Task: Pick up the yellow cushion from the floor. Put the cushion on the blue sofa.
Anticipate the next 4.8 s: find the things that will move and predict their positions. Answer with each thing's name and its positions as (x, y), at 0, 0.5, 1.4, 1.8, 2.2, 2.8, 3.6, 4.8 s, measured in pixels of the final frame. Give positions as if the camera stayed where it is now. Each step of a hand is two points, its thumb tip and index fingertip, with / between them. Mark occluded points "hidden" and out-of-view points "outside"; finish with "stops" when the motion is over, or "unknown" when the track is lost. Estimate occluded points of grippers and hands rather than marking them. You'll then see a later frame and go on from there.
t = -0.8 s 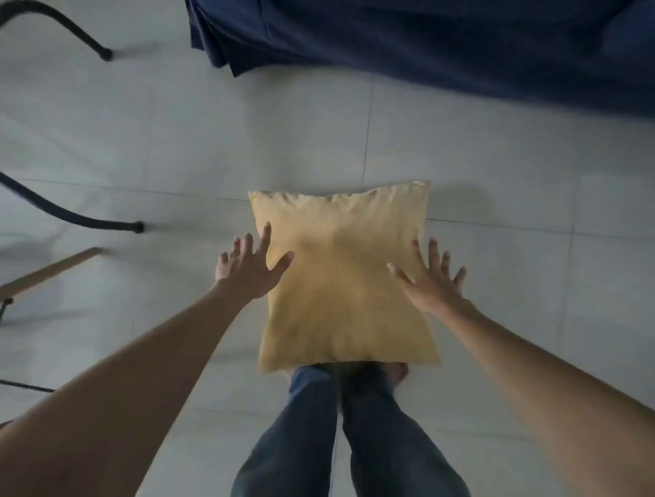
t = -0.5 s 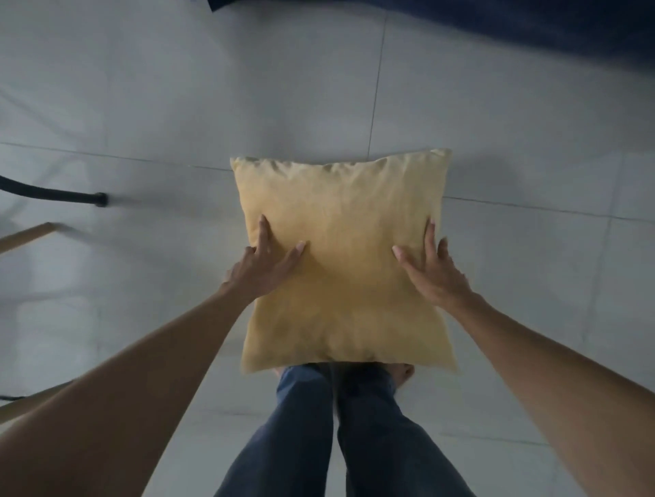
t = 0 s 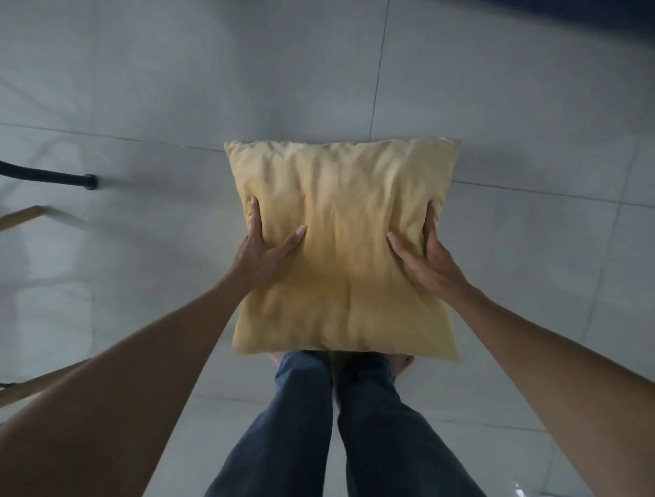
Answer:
yellow cushion: (344, 247) (337, 293) hidden hidden hidden hidden hidden hidden
left hand: (306, 228)/(253, 199) (280, 255)/(196, 203) unknown
right hand: (387, 233)/(433, 200) (405, 258)/(493, 194) unknown

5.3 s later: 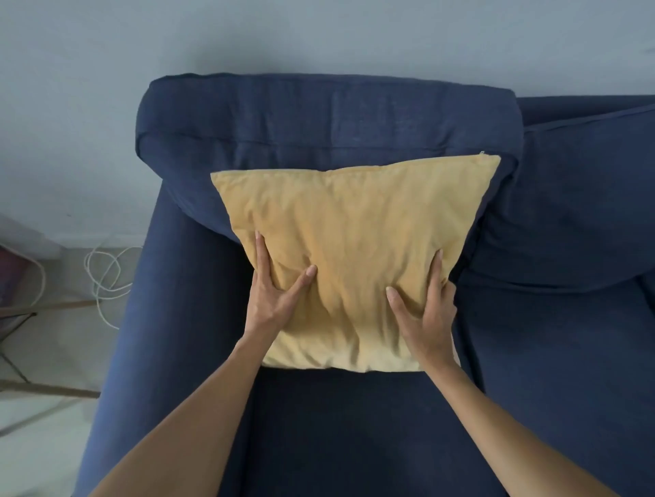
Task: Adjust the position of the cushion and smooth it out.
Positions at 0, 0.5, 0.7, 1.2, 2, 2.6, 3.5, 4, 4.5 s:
yellow cushion: (353, 264) (358, 271) (357, 278) (354, 281) (353, 273) (352, 269) (348, 265) stops
left hand: (316, 268)/(257, 230) (315, 282)/(266, 243) (313, 278)/(266, 243) (297, 235)/(271, 208) (289, 233)/(276, 204) (285, 237)/(273, 208) (299, 339)/(278, 304) (352, 451)/(320, 404) (354, 450)/(324, 406)
right hand: (390, 290)/(440, 251) (405, 299)/(450, 264) (398, 305)/(439, 272) (400, 250)/(427, 219) (419, 231)/(424, 199) (399, 240)/(408, 205) (403, 345)/(420, 305) (386, 448)/(400, 407) (385, 446)/(394, 412)

